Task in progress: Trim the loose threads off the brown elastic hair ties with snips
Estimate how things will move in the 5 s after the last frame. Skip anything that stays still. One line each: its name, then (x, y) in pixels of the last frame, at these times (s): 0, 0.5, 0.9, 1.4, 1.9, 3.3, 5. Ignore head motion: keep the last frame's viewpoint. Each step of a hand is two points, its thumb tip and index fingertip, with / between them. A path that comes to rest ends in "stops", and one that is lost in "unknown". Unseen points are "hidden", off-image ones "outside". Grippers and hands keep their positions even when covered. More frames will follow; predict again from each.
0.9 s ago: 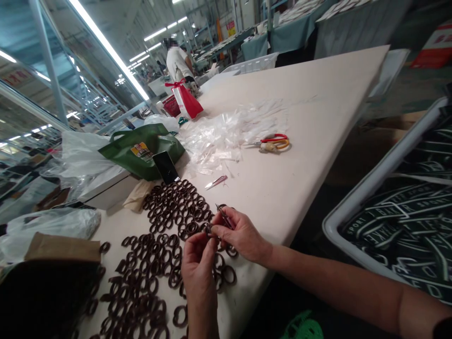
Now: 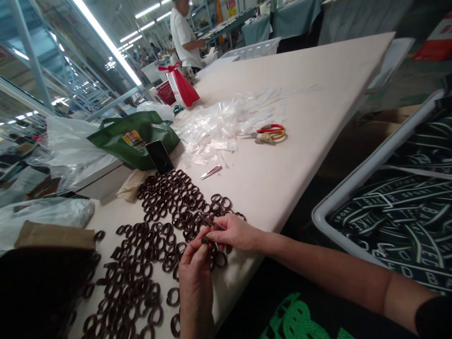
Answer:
small metal thread snips: (215, 226) (218, 234) (220, 231) (217, 236) (215, 243) (214, 245) (190, 229)
brown elastic hair tie: (207, 239) (209, 250) (211, 250) (202, 260) (205, 256) (205, 257) hidden
left hand: (204, 243)/(204, 242) (207, 253)/(206, 250) (209, 254)/(210, 252) (201, 254)/(201, 253) (205, 257)/(202, 253) (201, 258)/(199, 256) unknown
right hand: (204, 239)/(212, 241) (206, 249)/(206, 248) (209, 242)/(213, 244) (214, 236)/(224, 243) (210, 251)/(223, 246) (208, 250)/(220, 245) (189, 237)/(190, 235)

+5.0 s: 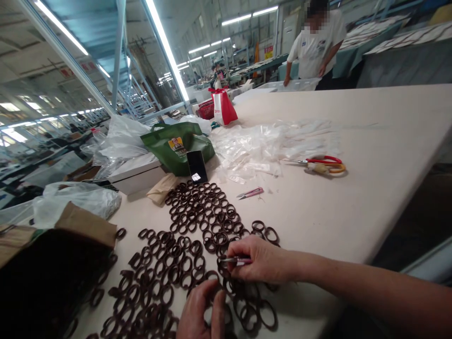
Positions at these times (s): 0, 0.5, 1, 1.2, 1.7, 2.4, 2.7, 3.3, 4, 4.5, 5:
small metal thread snips: (235, 260) (244, 205) (243, 201) (244, 200) (244, 200) (244, 201) (244, 200) (243, 199) (225, 307) outside outside
brown elastic hair tie: hidden hidden hidden hidden hidden hidden hidden (142, 231) outside outside outside
right hand: (234, 271)/(233, 268) (240, 207)/(238, 206) (240, 204)/(237, 204) (240, 204)/(237, 204) (238, 201)/(237, 204) (237, 203)/(237, 202) (235, 203)/(238, 201) (235, 201)/(237, 202) outside/(207, 331) outside outside

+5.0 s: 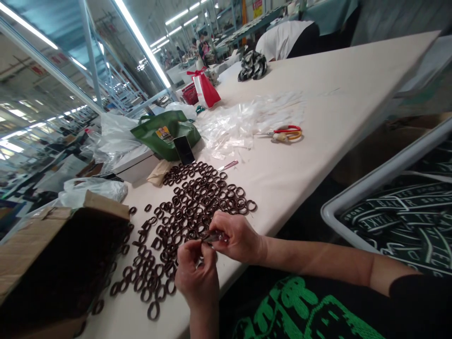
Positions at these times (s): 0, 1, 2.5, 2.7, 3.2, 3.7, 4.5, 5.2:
small metal thread snips: (215, 237) (222, 233) (224, 237) (230, 232) (230, 235) (229, 230) (224, 236) (223, 237)
brown elastic hair tie: (203, 247) (201, 245) (218, 250) (216, 248) (220, 248) (225, 245) (211, 246) (215, 248)
left hand: (202, 243)/(200, 245) (202, 245)/(201, 249) (217, 244)/(215, 254) (216, 248)/(211, 249) (223, 251)/(219, 247) (227, 254)/(220, 249) (216, 255)/(206, 253) (216, 252)/(209, 252)
right hand: (215, 238)/(213, 235) (219, 235)/(222, 240) (221, 239)/(232, 237) (220, 243)/(224, 240) (219, 247)/(221, 245) (224, 240)/(220, 241) (224, 242)/(227, 242) (222, 241)/(224, 244)

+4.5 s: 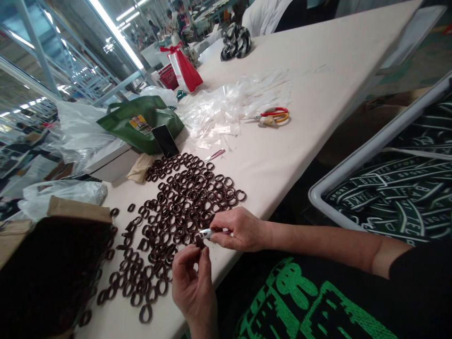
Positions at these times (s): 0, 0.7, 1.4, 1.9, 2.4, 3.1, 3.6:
small metal thread snips: (212, 232) (211, 233) (212, 232) (219, 224) (206, 229) (208, 233) (208, 233)
brown elastic hair tie: (199, 243) (203, 245) (205, 246) (215, 241) (191, 250) (199, 248) (198, 248)
left hand: (204, 252)/(194, 251) (204, 249)/(197, 250) (206, 251)/(197, 252) (214, 249)/(210, 250) (185, 252)/(188, 251) (196, 253)/(192, 252) (197, 254)/(193, 252)
right hand: (212, 238)/(216, 238) (209, 238)/(213, 239) (210, 237)/(220, 236) (209, 232)/(217, 234) (199, 236)/(208, 238) (203, 240)/(212, 239) (204, 240)/(215, 237)

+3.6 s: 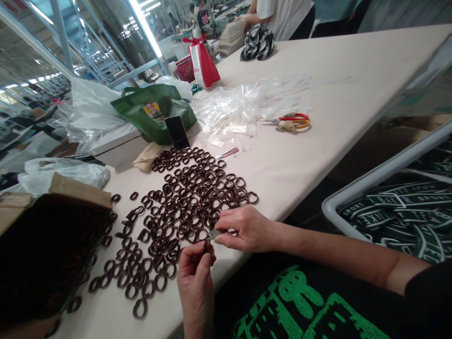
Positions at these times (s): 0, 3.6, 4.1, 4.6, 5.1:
small metal thread snips: (220, 233) (230, 193) (250, 171) (249, 169) (217, 186)
brown elastic hair tie: hidden hidden (199, 163) (191, 163) (203, 186)
right hand: (217, 239)/(226, 238) (228, 196)/(225, 193) (243, 171)/(243, 174) (238, 170)/(238, 174) (210, 190)/(211, 189)

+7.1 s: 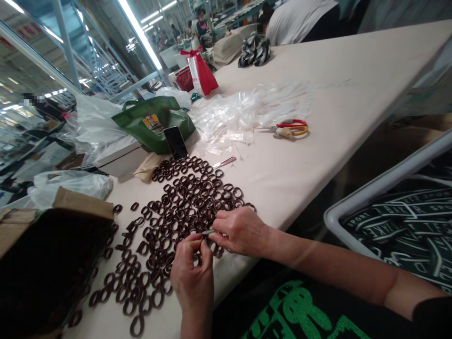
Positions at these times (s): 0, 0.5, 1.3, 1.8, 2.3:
small metal thread snips: (210, 233) (213, 233) (215, 234) (215, 237) (227, 228)
brown elastic hair tie: (201, 243) (204, 245) (205, 245) (210, 247) (216, 247)
left hand: (202, 243)/(204, 247) (204, 242)/(208, 245) (205, 244)/(204, 240) (210, 248)/(209, 242) (211, 243)/(214, 248)
right hand: (210, 235)/(221, 234) (211, 236)/(223, 233) (215, 239)/(216, 243) (218, 240)/(219, 245) (211, 242)/(219, 242)

